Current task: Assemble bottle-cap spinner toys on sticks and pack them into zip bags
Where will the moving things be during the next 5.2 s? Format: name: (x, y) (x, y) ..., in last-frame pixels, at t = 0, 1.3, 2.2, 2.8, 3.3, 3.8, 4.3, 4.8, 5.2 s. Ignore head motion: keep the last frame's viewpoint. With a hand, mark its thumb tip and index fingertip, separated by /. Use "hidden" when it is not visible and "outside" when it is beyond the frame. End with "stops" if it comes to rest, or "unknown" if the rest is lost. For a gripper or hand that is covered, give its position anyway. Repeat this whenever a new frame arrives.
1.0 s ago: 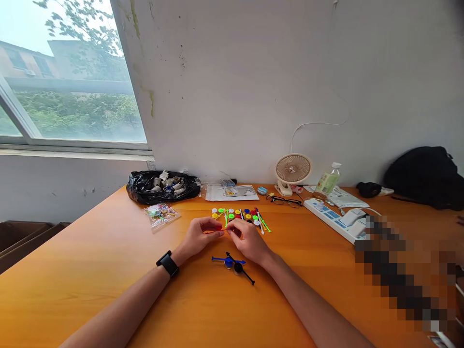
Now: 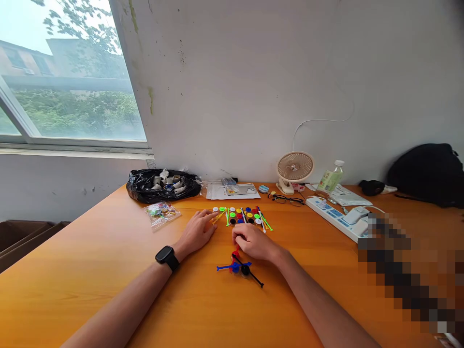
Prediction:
yellow cap: hidden (220, 225) (223, 224) hidden hidden (228, 254) stops
yellow arrow stick: (218, 217) (243, 210) (231, 226) (229, 228) (234, 251) (227, 252) stops
green cap: (222, 209) (222, 209) (222, 209) (222, 209) (222, 209) (222, 209) (221, 216) (220, 222) (224, 221)
green arrow stick: (228, 217) (228, 217) (228, 217) (228, 217) (228, 217) (228, 217) (228, 217) (228, 236) (226, 222)
left hand: (216, 225)/(221, 214) (228, 228)/(225, 224) (228, 229)/(226, 223) (228, 231)/(227, 230) (235, 258)/(237, 255) (217, 226)/(222, 210) (218, 226)/(225, 218) (223, 225)/(225, 222) (230, 227)/(228, 221)
right hand: (240, 238)/(238, 246) (234, 216)/(237, 221) (230, 225)/(230, 228) (232, 227)/(231, 224) (230, 234)/(234, 241) (224, 236)/(223, 241) (227, 234)/(225, 239) (232, 231)/(228, 234) (233, 222)/(231, 224)

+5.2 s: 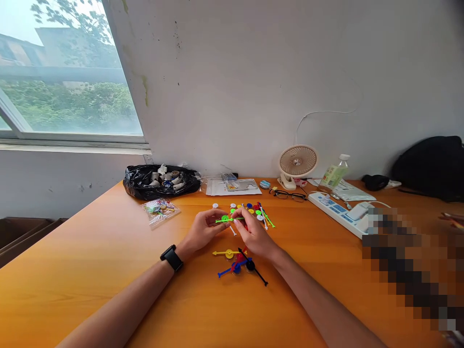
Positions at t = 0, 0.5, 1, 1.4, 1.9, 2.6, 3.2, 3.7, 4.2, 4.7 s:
green cap: (225, 218) (227, 222) (217, 222) (223, 243) (224, 250) stops
green arrow stick: (228, 219) (226, 223) (222, 221) (223, 242) (224, 250) stops
white cap: (215, 205) (215, 205) (215, 205) (215, 205) (217, 206) (221, 219) (224, 222) (221, 227) (224, 237) (224, 235)
white arrow stick: (233, 230) (233, 230) (231, 229) (229, 228) (230, 218) (226, 220) (225, 222) (227, 228) (224, 237) (224, 234)
left hand: (232, 225)/(229, 217) (232, 225)/(234, 220) (222, 223)/(221, 221) (228, 247)/(230, 244) (216, 218)/(218, 205) (228, 224)/(226, 218) (229, 224)/(230, 221) (227, 229)/(227, 229) (230, 233)/(231, 235) (228, 190)/(225, 188)
right hand: (235, 219)/(232, 221) (231, 221)/(229, 221) (233, 228)/(229, 231) (235, 232)/(235, 235) (235, 221)/(233, 221) (231, 220)/(229, 219) (231, 220)/(234, 218) (237, 212)/(237, 217) (235, 215)/(234, 222) (235, 222)/(235, 228)

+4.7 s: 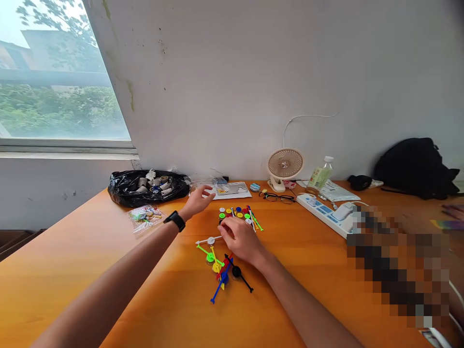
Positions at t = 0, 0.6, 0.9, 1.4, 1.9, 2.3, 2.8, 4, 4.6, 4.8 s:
clear zip bag: (206, 189) (217, 183) (221, 202) (220, 185) (213, 175) (210, 181) (214, 186) (214, 187) (208, 189) (201, 190)
left hand: (216, 194)/(213, 191) (215, 181)/(212, 174) (213, 196)/(216, 187) (201, 184)/(203, 172) (195, 178)/(195, 164) (208, 200)/(204, 158) (213, 206)/(213, 169) (211, 204)/(219, 173) (204, 201)/(228, 189) (205, 199)/(221, 178)
right hand: (221, 227)/(222, 232) (232, 211)/(231, 207) (240, 188)/(251, 175) (240, 173)/(240, 169) (236, 178)/(235, 166) (229, 180)/(226, 168) (228, 186)/(225, 172) (217, 179)/(224, 165) (225, 243)/(220, 240) (221, 237)/(220, 235)

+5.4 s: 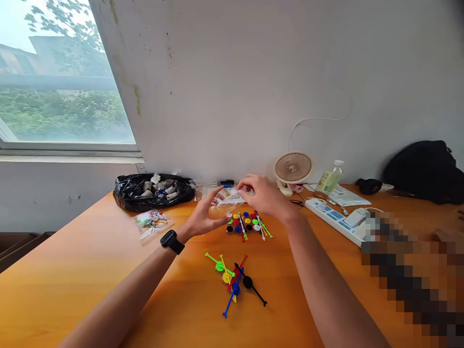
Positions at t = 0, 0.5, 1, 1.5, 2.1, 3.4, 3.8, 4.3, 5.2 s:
black spinner toy: (247, 282) (247, 282) (247, 282) (247, 282) (247, 282) (247, 282) (247, 282) (246, 281) (229, 185)
red spinner toy: (237, 274) (237, 274) (237, 274) (237, 274) (237, 274) (227, 221) (222, 195) (205, 203) (209, 212)
yellow cap: (227, 276) (227, 276) (227, 276) (228, 192) (220, 212) hidden hidden hidden hidden
yellow arrow stick: (227, 276) (227, 276) (227, 276) (226, 194) (220, 212) hidden hidden hidden hidden
green cap: (220, 266) (220, 266) (221, 260) (234, 185) (225, 205) hidden hidden hidden hidden
green arrow stick: (220, 265) (220, 265) (222, 261) (234, 185) (225, 205) hidden hidden hidden hidden
clear zip bag: (218, 199) (209, 198) (211, 198) (209, 203) (216, 205) (212, 211) (213, 211) (205, 209) (213, 211)
left hand: (231, 217)/(226, 187) (217, 202)/(211, 194) (218, 206)/(214, 195) (218, 216)/(216, 193) (230, 216)/(227, 191) (220, 215)/(216, 196) (226, 220)/(222, 198) (218, 208)/(207, 192) (224, 215)/(214, 196)
right hand: (241, 190)/(237, 193) (219, 230)/(218, 229) (215, 267)/(215, 257) (234, 184)/(238, 182) (227, 188)/(229, 187) (226, 226)/(230, 221) (222, 193)/(224, 197) (250, 269)/(248, 257) (233, 179)/(237, 181)

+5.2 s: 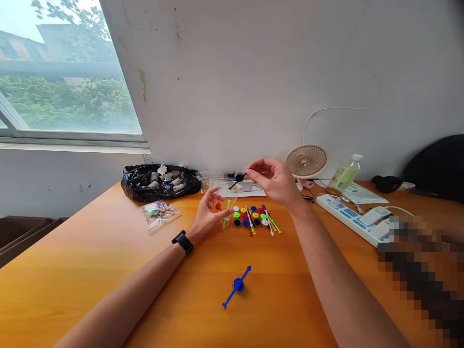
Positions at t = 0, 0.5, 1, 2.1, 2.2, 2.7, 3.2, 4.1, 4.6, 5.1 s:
blue spinner toy: (239, 285) (239, 285) (239, 288) (211, 196) (224, 176) (229, 199) (233, 201) (232, 202) (229, 203) (232, 206)
black spinner toy: (239, 177) (218, 196) hidden hidden hidden hidden hidden (220, 198) (216, 196) (218, 200)
white arrow stick: hidden hidden hidden hidden hidden hidden hidden (224, 217) (216, 211) (223, 218)
clear zip bag: (221, 204) (219, 199) (215, 197) (218, 201) (218, 201) (222, 199) (224, 200) (228, 197) (222, 196) (225, 200)
right hand: (245, 171)/(248, 173) (229, 206)/(232, 209) (238, 307)/(225, 300) (219, 194)/(217, 193) (230, 174)/(229, 173) (239, 174)/(234, 171) (238, 189)/(237, 187) (246, 177)/(240, 176) (230, 182)/(229, 186) (236, 186)/(237, 185)

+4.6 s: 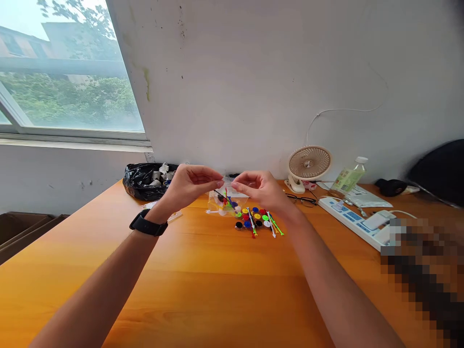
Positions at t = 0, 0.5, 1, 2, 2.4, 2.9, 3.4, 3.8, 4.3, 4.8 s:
blue spinner toy: (234, 204) (237, 207) (237, 203) (239, 198) (235, 197) (236, 198) (227, 208) (203, 204) (184, 201) (180, 202)
white cap: hidden (229, 219) (228, 217) (231, 215) (231, 214) (230, 214) (219, 219) hidden hidden hidden
white arrow stick: (219, 212) (226, 219) (225, 217) (228, 215) (225, 209) (227, 214) (218, 219) hidden hidden hidden
clear zip bag: (225, 197) (229, 200) (229, 200) (231, 197) (228, 194) (230, 197) (220, 204) (185, 183) (183, 205) (180, 204)
left hand: (224, 185)/(222, 179) (218, 186)/(219, 184) (217, 180)/(219, 179) (216, 178)/(218, 177) (220, 180)/(219, 183) (221, 182)/(225, 178) (223, 193)/(221, 197) (188, 180)/(190, 183) (177, 214)/(181, 212) (247, 231)/(251, 223)
right hand: (234, 183)/(232, 187) (240, 187)/(241, 186) (247, 179)/(244, 179) (247, 176)/(244, 177) (239, 180)/(240, 183) (242, 176)/(242, 177) (231, 191)/(236, 196) (245, 204)/(247, 207) (251, 224)/(253, 223) (249, 224)/(250, 221)

